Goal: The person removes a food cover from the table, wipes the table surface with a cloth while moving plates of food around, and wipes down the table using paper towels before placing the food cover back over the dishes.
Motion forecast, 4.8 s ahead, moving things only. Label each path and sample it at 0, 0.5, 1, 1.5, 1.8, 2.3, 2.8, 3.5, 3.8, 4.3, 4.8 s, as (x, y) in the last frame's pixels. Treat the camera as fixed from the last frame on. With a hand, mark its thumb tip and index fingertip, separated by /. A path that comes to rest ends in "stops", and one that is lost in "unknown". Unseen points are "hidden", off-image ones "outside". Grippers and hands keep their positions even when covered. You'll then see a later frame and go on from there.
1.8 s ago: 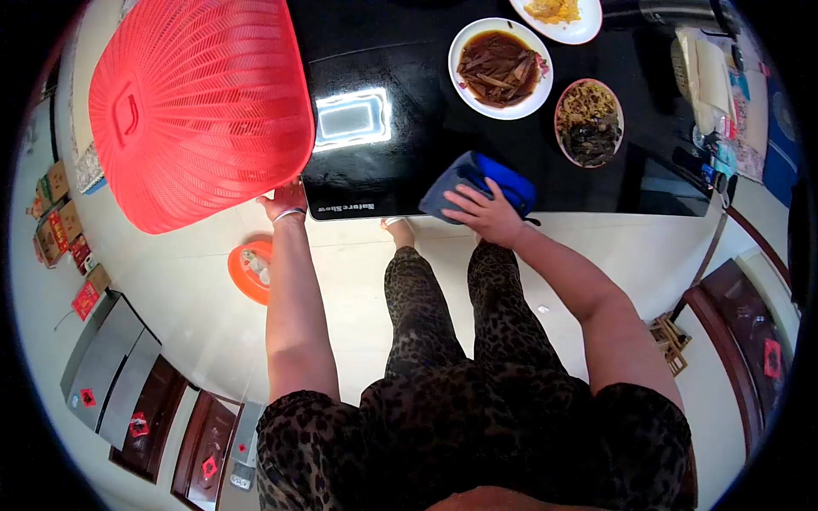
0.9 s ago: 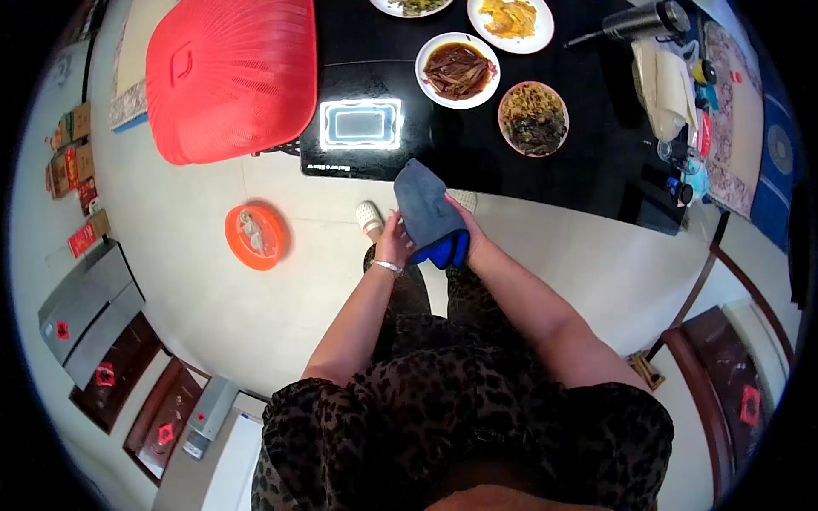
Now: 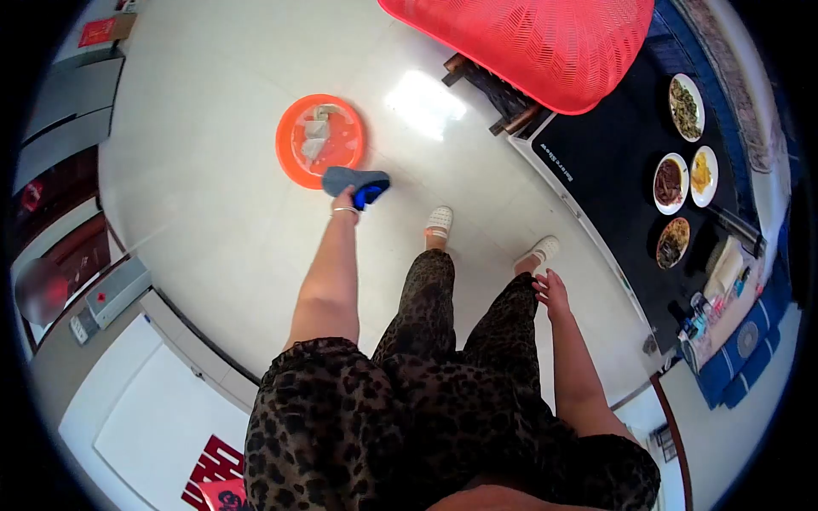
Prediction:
blue and grey cloth: (357, 187) (336, 151) stops
red and white tissue pack: hidden hidden (714, 301) (714, 301) (714, 301) (714, 301) (714, 301) (714, 301) (715, 300) (693, 351) (673, 355)
left hand: (350, 183)/(352, 184) (335, 196)/(340, 199) (437, 308)/(429, 289) (552, 394)/(554, 385) (583, 395)/(586, 387) (629, 416)/(625, 415) (645, 428)/(640, 428) (679, 375)/(680, 369) (689, 355)/(691, 349) (694, 355)/(697, 348) (678, 361)/(681, 354)
right hand: (548, 270)/(545, 268) (543, 299)/(542, 295) (538, 382)/(539, 375) (546, 442)/(544, 438) (568, 442)/(565, 439) (603, 470)/(597, 466) (625, 457)/(618, 457) (715, 327)/(719, 322) (714, 312)/(716, 310) (693, 369)/(695, 366) (678, 364)/(679, 359)

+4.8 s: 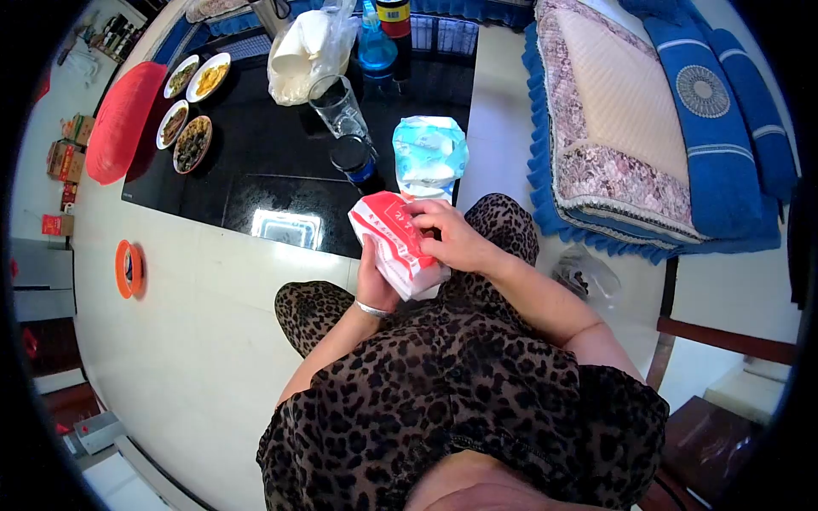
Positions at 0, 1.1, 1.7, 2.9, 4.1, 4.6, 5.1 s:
red and white tissue pack: (399, 243) (381, 236) (370, 243) (374, 253) (373, 257) (364, 255) (308, 227)
white paper towels: hidden (402, 203) (414, 186) (388, 238) (392, 248) (393, 224) (442, 169)
left hand: (363, 233)/(399, 217) (344, 230)/(374, 220) (337, 236)/(366, 226) (337, 246)/(379, 230) (342, 248)/(378, 234) (327, 250)/(359, 235) (274, 233)/(300, 211)
right hand: (421, 244)/(411, 232) (414, 201)/(409, 199) (433, 180)/(436, 171) (388, 261)/(386, 252) (388, 263)/(387, 258) (402, 218)/(397, 209) (499, 159)/(468, 145)

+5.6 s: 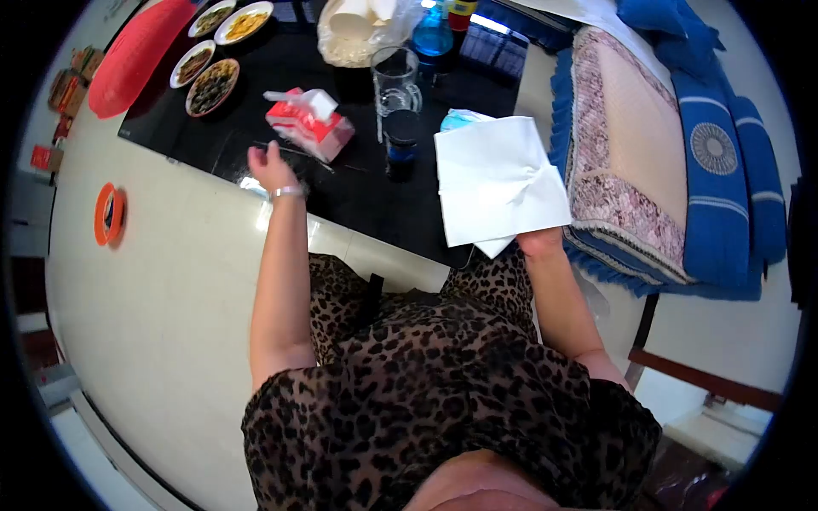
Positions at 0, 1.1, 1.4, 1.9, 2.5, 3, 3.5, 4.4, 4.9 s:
white paper towels: (498, 181) (494, 203) (529, 176) (526, 86) (486, 72) (492, 84) (490, 34) (489, 91) (493, 76)
light blue tissue pack: (460, 120) (460, 120) (460, 120) (471, 142) (447, 183) (475, 140) (457, 137) (460, 136) (464, 134)
left hand: (271, 141)/(258, 142) (478, 191)/(484, 184) (542, 217)/(542, 193) (497, 173)/(502, 146) (461, 218)/(474, 196) (484, 172)/(482, 142) (479, 179)/(462, 146) stops
right hand: (547, 179)/(523, 162) (488, 252)/(494, 214) (553, 190)/(529, 176) (530, 105)/(530, 84) (478, 86)/(470, 68) (486, 102)/(481, 84) (475, 38)/(474, 27) (490, 108)/(486, 89) (486, 93)/(483, 76)

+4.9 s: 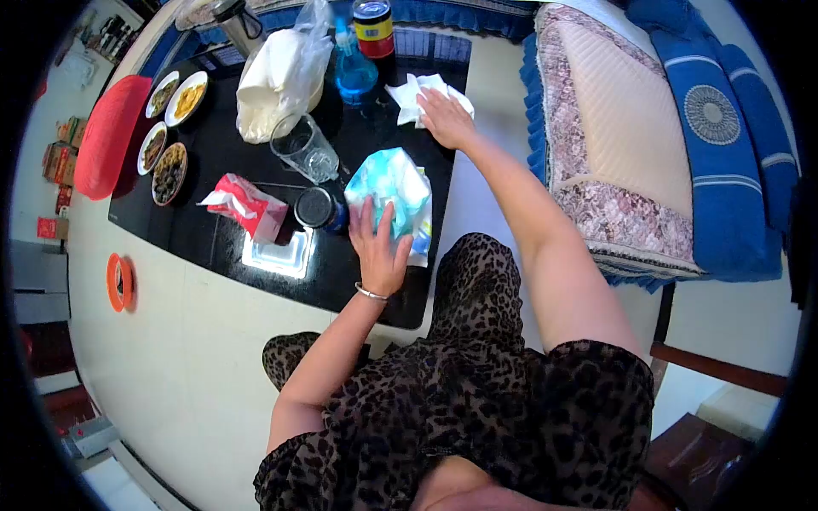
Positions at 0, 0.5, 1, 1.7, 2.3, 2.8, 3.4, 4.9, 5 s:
white paper towels: (427, 100) (410, 122) (409, 123) (398, 154) (388, 184) (387, 191) (336, 279) (383, 265) (376, 242)
light blue tissue pack: (389, 189) (417, 192) (421, 201) (410, 139) (415, 103) stops
flat white wet wipes pack: (419, 236) (419, 236) (414, 248) (430, 190) (422, 141) stops
left hand: (409, 237)/(390, 208) (406, 216)/(371, 192) (410, 222)/(388, 212) (407, 159)/(401, 153) (419, 211)/(382, 184) (420, 221)/(385, 189) (377, 329)/(334, 290) (412, 321)/(390, 269) (405, 293)/(383, 244)
right hand: (422, 123)/(417, 102) (408, 143)/(397, 119) (406, 147)/(394, 126) (395, 212)/(387, 186) (395, 226)/(378, 193) (388, 226)/(375, 193) (356, 322)/(330, 295) (390, 306)/(375, 275) (384, 281)/(370, 253)

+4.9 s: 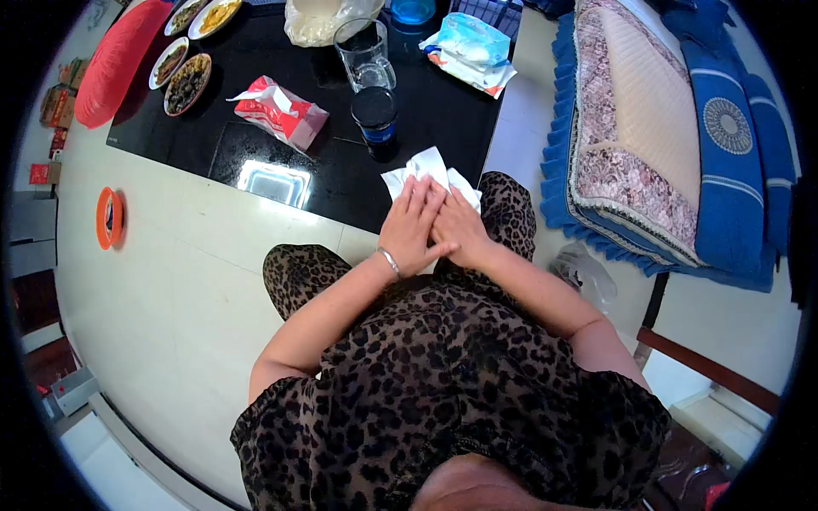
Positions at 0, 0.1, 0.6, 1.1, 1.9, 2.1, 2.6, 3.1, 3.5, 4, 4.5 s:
white paper towels: (429, 183) (424, 158) (435, 156) (438, 113) (439, 190) (388, 157) (405, 148) (372, 78) (376, 47) (359, 78) (385, 110)
blue jar with black lid: (376, 115) (376, 115) (376, 115) (376, 115) (447, 78) stops
clear glass mug: (366, 56) (366, 56) (366, 56) (366, 56) (366, 56) (366, 56) (361, 55) (286, 87) (252, 176) (309, 104) (373, 38)
left hand: (453, 244)/(438, 186) (449, 214)/(433, 160) (459, 213)/(446, 161) (416, 164)/(390, 144) (464, 100)/(431, 74) (446, 107)/(414, 91) (388, 74)/(383, 77) (292, 135)/(303, 139) (273, 224)/(280, 230) (317, 159)/(323, 163) (379, 64)/(381, 68)
right hand: (429, 228)/(417, 193) (424, 201)/(414, 171) (435, 201)/(426, 168) (434, 135)/(420, 112) (416, 223)/(404, 199) (397, 183)/(391, 156) (395, 178)/(387, 159) (362, 97)/(361, 76) (355, 63)/(355, 43) (357, 115)/(348, 97) (367, 138)/(368, 132)

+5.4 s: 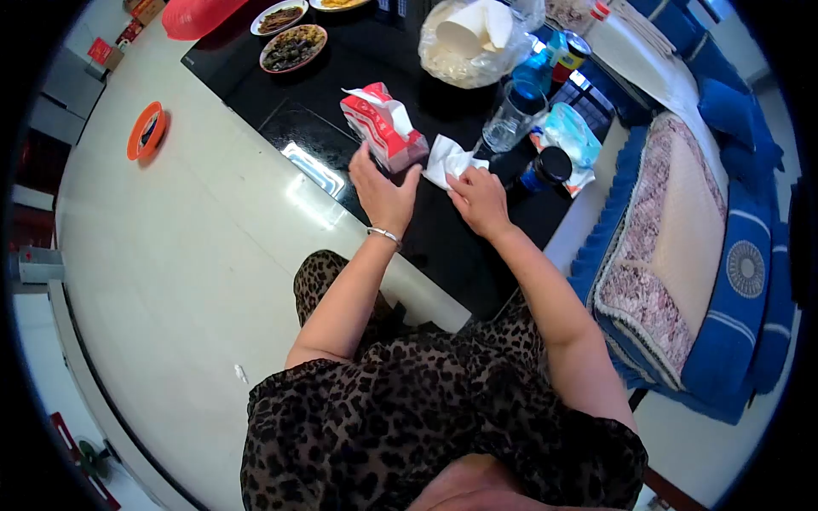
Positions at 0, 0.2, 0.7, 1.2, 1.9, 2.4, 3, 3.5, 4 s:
red and white tissue pack: (383, 128) (377, 124) (281, 130) (343, 117) (433, 143) stops
white paper towels: (452, 164) (444, 160) (365, 92) (420, 195) (369, 213) (288, 137) (402, 248) (274, 147) (368, 211)
left hand: (404, 162)/(375, 146) (384, 155)/(377, 153) (286, 159)/(283, 159) (337, 157)/(334, 152) (422, 185)/(410, 154) (278, 165)/(271, 160) (265, 163)/(269, 153) (248, 174)/(256, 162) (303, 156)/(277, 147)
right hand: (456, 196)/(449, 177) (450, 188)/(441, 165) (362, 108)/(357, 89) (430, 224)/(416, 196) (393, 240)/(391, 215) (298, 155)/(283, 140) (416, 275)/(394, 254) (289, 166)/(274, 152) (380, 239)/(365, 208)

